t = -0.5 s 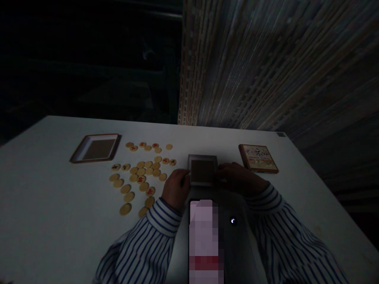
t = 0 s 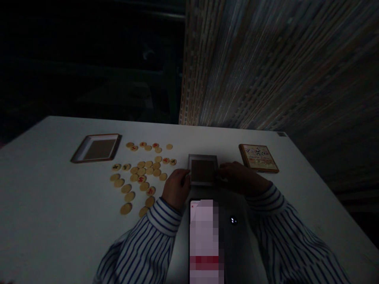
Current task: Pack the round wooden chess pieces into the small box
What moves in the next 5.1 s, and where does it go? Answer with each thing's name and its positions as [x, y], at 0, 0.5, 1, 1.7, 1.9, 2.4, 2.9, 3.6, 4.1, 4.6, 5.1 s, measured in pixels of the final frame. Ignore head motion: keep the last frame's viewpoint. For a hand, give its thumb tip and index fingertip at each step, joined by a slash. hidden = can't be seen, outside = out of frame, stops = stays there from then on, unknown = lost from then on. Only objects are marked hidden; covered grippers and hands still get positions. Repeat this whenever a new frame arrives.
round wooden chess piece with black character: [143, 211] [143, 211] [143, 211] [143, 211] [143, 211] [143, 211] [145, 212] [132, 207] [133, 205] [134, 206] [137, 207]
left hand: [188, 177]/[191, 172] [188, 176]/[191, 171] [188, 176]/[191, 171] [155, 176]/[156, 170] [132, 189]/[132, 180] [146, 216]/[144, 203] [146, 216]/[145, 206] [129, 213]/[132, 204] [126, 211]/[131, 202] [128, 209]/[136, 201] [130, 209]/[137, 200]
right hand: [217, 181]/[215, 180] [220, 181]/[217, 182] [219, 181]/[218, 181] [208, 173]/[209, 174] [198, 179]/[199, 179] [166, 197]/[167, 194] [147, 199]/[151, 199] [150, 197]/[153, 197] [146, 203]/[146, 202] [140, 213]/[137, 204] [140, 212]/[137, 205]

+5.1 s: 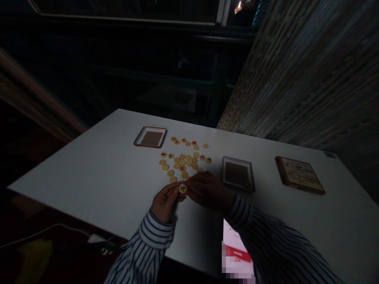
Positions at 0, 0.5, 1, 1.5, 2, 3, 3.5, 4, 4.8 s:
round wooden chess piece with black character: [183, 189] [184, 189] [188, 183] [208, 178] [225, 175] [244, 168] [241, 171] hidden hidden
left hand: [179, 188]/[180, 184] [181, 189]/[181, 184] [185, 184]/[184, 179] [205, 179]/[203, 173] [225, 177]/[223, 171] [242, 168]/[241, 165] [239, 171]/[237, 168] [239, 171]/[237, 168] [233, 167]/[231, 166]
right hand: [187, 193]/[184, 187] [188, 191]/[183, 186] [193, 187]/[188, 181] [216, 184]/[209, 175] [233, 179]/[224, 175] [250, 170]/[246, 167] [247, 173]/[240, 172] [243, 175]/[239, 172] [245, 176]/[243, 175]

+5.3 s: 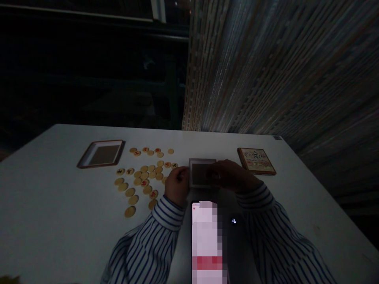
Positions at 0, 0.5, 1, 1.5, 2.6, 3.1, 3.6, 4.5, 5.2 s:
left hand: [189, 171]/[188, 169] [189, 174]/[190, 171] [187, 176]/[190, 172] [187, 176]/[190, 172] [188, 176]/[191, 173] [188, 176]/[191, 173] [188, 176]/[191, 173] [172, 177]/[172, 171] [144, 204]/[144, 195]
right hand: [211, 179]/[209, 179] [210, 182]/[210, 182] [211, 183]/[211, 183] [214, 182]/[211, 183] [214, 183]/[212, 185] [213, 181]/[211, 182] [218, 175]/[216, 176] [215, 165]/[212, 165] [192, 179]/[194, 181]

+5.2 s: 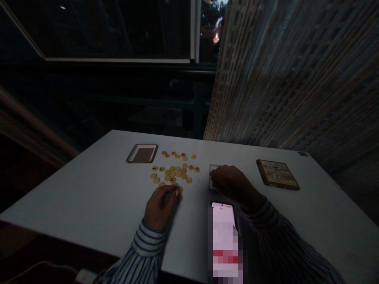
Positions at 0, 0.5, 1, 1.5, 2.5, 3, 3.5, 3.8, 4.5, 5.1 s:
round wooden chess piece with red character: [180, 197] [180, 197] [180, 197] [179, 197] [181, 186] [182, 188] [181, 186] [180, 186] [183, 190] [187, 187]
left hand: [175, 194]/[175, 188] [180, 202]/[179, 192] [181, 202]/[180, 193] [180, 202]/[179, 194] [182, 190]/[180, 182] [182, 194]/[183, 187] unknown
right hand: [214, 179]/[215, 182] [197, 186]/[198, 188] [190, 189]/[191, 192] [191, 191]/[190, 193] [192, 189]/[191, 189] [193, 188]/[191, 189] [192, 189]/[190, 189] [192, 188]/[189, 188] [187, 195]/[183, 188] [190, 191]/[188, 186]

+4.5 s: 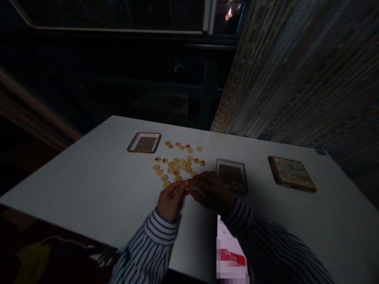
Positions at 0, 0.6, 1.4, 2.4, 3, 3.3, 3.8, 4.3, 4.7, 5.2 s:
round wooden chess piece with red character: [188, 186] [193, 183] [191, 186] [184, 179] stops
round wooden chess piece with black character: [203, 163] [203, 163] [203, 163] [201, 162] [194, 164] [192, 165] [192, 165] [191, 164] [189, 164] [194, 167]
left hand: [185, 185]/[188, 183] [173, 180]/[175, 179] [171, 153]/[172, 150] [179, 163]/[181, 159] [187, 169]/[188, 162] [190, 172]/[191, 162] [190, 172]/[193, 165] [189, 170]/[190, 163] [187, 167]/[190, 163] [182, 164]/[186, 161]
right hand: [192, 191]/[188, 184] [195, 187]/[193, 181] [195, 188]/[196, 187] [194, 175]/[195, 176] [195, 164]/[194, 165] [194, 164]/[193, 165] [193, 165]/[193, 166] [194, 166]/[192, 164] [193, 169]/[189, 162] [196, 172]/[195, 169]

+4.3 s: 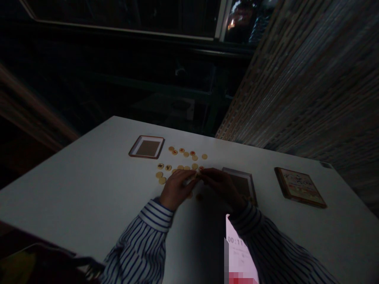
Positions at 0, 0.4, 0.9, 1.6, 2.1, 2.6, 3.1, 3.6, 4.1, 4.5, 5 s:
round wooden chess piece with black character: [198, 174] [197, 174] [201, 177] hidden hidden [208, 172] stops
round wooden chess piece with black character: hidden hidden hidden hidden [168, 207] [167, 206] [166, 205] [155, 199] [162, 204] [166, 206] [173, 203]
left hand: [196, 180]/[197, 172] [194, 178]/[197, 173] [189, 174]/[192, 170] [180, 168]/[181, 164] [162, 181]/[162, 175] [170, 208]/[165, 196] [168, 208]/[165, 198] [155, 201]/[156, 195] [158, 203]/[163, 198] [165, 205]/[167, 200] [154, 185]/[154, 180]
right hand: [202, 177]/[199, 174] [200, 180]/[196, 171] [202, 182]/[201, 179] [205, 182]/[205, 179] [204, 180]/[202, 176] [185, 195]/[182, 190] [188, 195]/[184, 192] [187, 195]/[183, 193] [174, 208]/[170, 197] [169, 211]/[166, 204] [177, 208]/[175, 202]

